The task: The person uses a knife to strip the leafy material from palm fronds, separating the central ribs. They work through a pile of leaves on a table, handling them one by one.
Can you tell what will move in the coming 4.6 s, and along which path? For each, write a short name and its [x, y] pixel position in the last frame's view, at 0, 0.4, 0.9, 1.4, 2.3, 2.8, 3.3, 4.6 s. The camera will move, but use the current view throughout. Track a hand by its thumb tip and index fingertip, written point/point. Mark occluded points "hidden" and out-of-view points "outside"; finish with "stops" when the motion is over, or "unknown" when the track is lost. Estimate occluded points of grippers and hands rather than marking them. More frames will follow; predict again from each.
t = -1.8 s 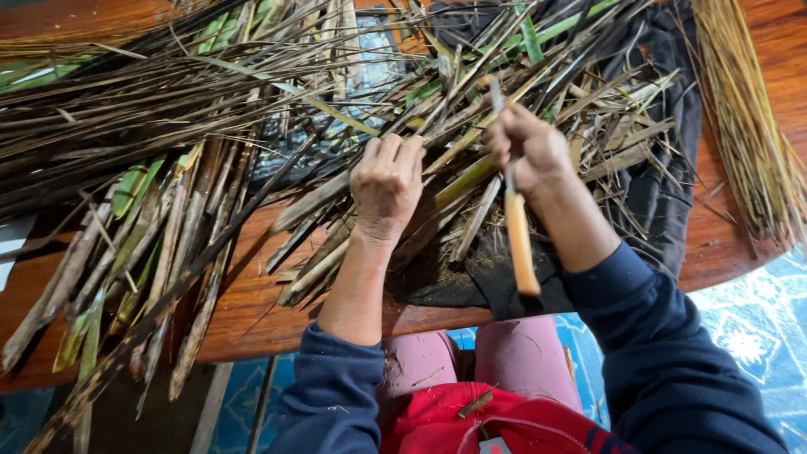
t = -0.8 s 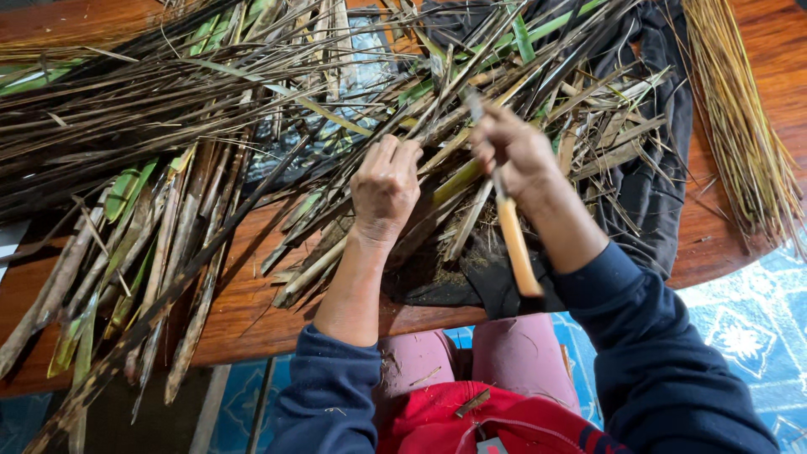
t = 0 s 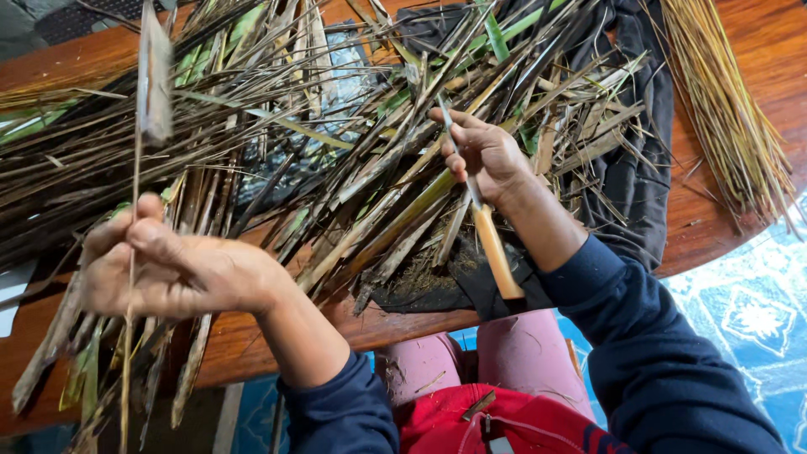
knife with orange handle: [479, 206] [473, 224] [483, 196] [483, 216] [469, 236] stops
dry palm leaflet with thin rib: [136, 189] [406, 114] [443, 120] [424, 127] [413, 138] stops
left hand: [143, 223]/[132, 236] [377, 142]/[364, 143] [397, 158]/[413, 184] [399, 157]/[404, 149] [392, 167]/[396, 158] stops
right hand: [451, 130]/[434, 114] [435, 152]/[410, 126] [466, 116]/[460, 91] [447, 146]/[431, 126] [420, 177]/[405, 166] stops

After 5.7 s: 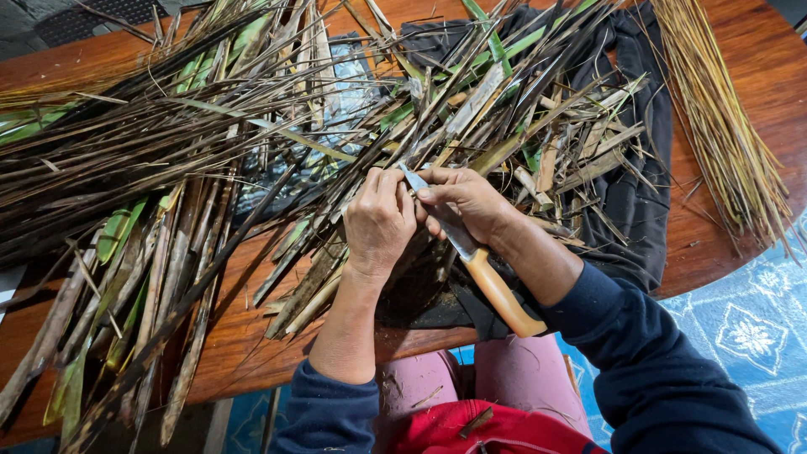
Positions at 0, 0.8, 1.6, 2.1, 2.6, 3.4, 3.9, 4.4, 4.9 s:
knife with orange handle: [470, 252] [471, 253] [470, 253] [470, 253] [473, 243] [480, 247] [502, 214] [507, 207] [498, 211]
left hand: [400, 186]/[403, 180] [400, 185]/[402, 180] [400, 186]/[403, 180] [400, 186]/[402, 180] [389, 180]/[394, 175] [402, 183]/[402, 187] [397, 189]/[396, 193] [370, 179]/[369, 181] [379, 178]/[379, 176]
right hand: [420, 197]/[407, 185] [419, 197]/[407, 185] [419, 197]/[408, 185] [419, 197]/[407, 186] [435, 184]/[418, 153] [435, 190]/[423, 160] [478, 149]/[480, 115] [497, 132]/[507, 99] [479, 147]/[492, 112]

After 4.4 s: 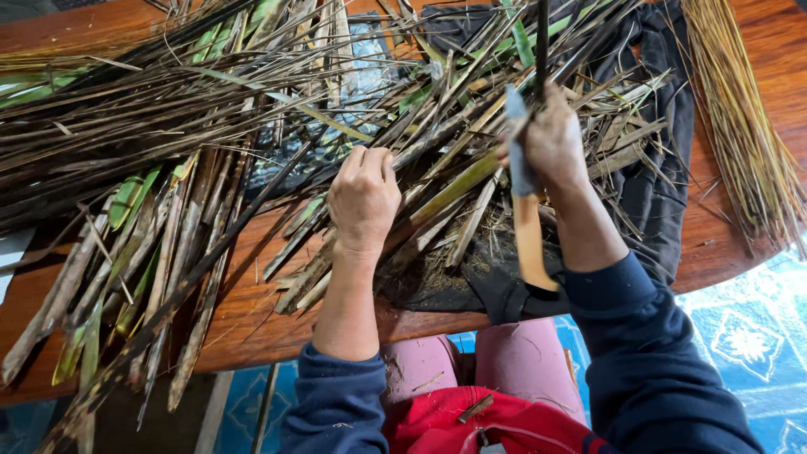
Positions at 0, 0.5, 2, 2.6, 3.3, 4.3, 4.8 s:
knife with orange handle: [523, 194] [515, 197] [526, 189] [507, 214] [526, 192] [489, 243] [525, 188]
dry palm leaflet with thin rib: [435, 136] [444, 148] [451, 146] [441, 145] [453, 150] [428, 164] [444, 145]
left hand: [388, 157]/[387, 159] [398, 157]/[398, 154] [422, 174]/[427, 175] [415, 166]/[417, 167] [431, 176]/[433, 175] [416, 168]/[418, 173] [410, 168]/[413, 169]
right hand: [519, 117]/[531, 85] [501, 131]/[516, 96] [505, 122]/[507, 90] [476, 150]/[463, 139] [502, 126]/[490, 111] [446, 176]/[435, 149] [512, 116]/[506, 95]

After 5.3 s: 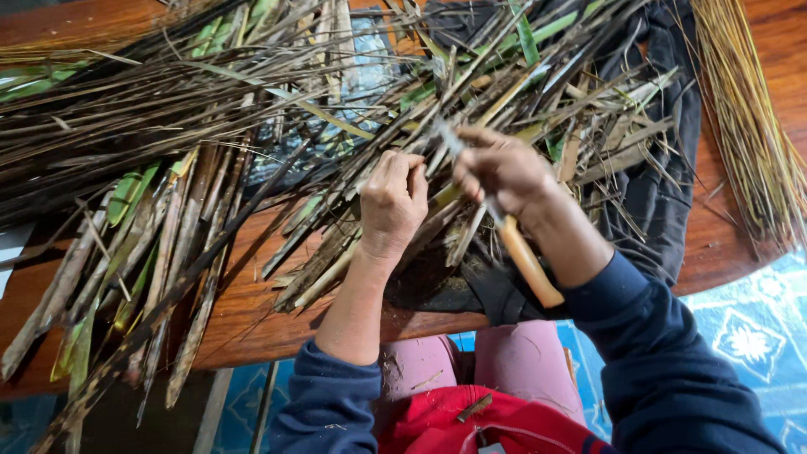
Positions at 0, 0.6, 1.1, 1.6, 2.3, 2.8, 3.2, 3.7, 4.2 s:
knife with orange handle: [502, 221] [509, 200] [487, 237] [508, 217] [518, 203] [521, 189] [517, 190] [499, 212] [537, 187]
dry palm leaflet with thin rib: [439, 149] [448, 152] [425, 154] [439, 145] [441, 141] [444, 145] [438, 147] [443, 156] [462, 160]
right hand: [466, 157]/[455, 130] [486, 131]/[477, 111] [440, 182]/[427, 155] [472, 146]/[458, 121] [493, 134]/[477, 103] [510, 116]/[503, 85] [500, 122]/[495, 106] [467, 151]/[464, 140] [524, 109]/[521, 102]

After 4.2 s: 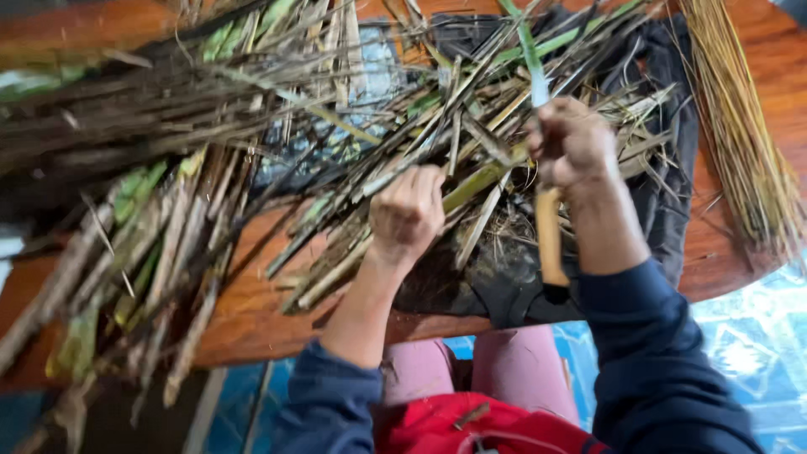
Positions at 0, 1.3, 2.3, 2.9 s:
knife with orange handle: [546, 187] [494, 230] [504, 214] [502, 213]
dry palm leaflet with thin rib: [473, 158] [439, 155] [453, 156] [453, 157]
right hand: [535, 108]/[532, 101] [451, 176]/[438, 138] [470, 151]/[466, 136] [469, 153]/[465, 138]

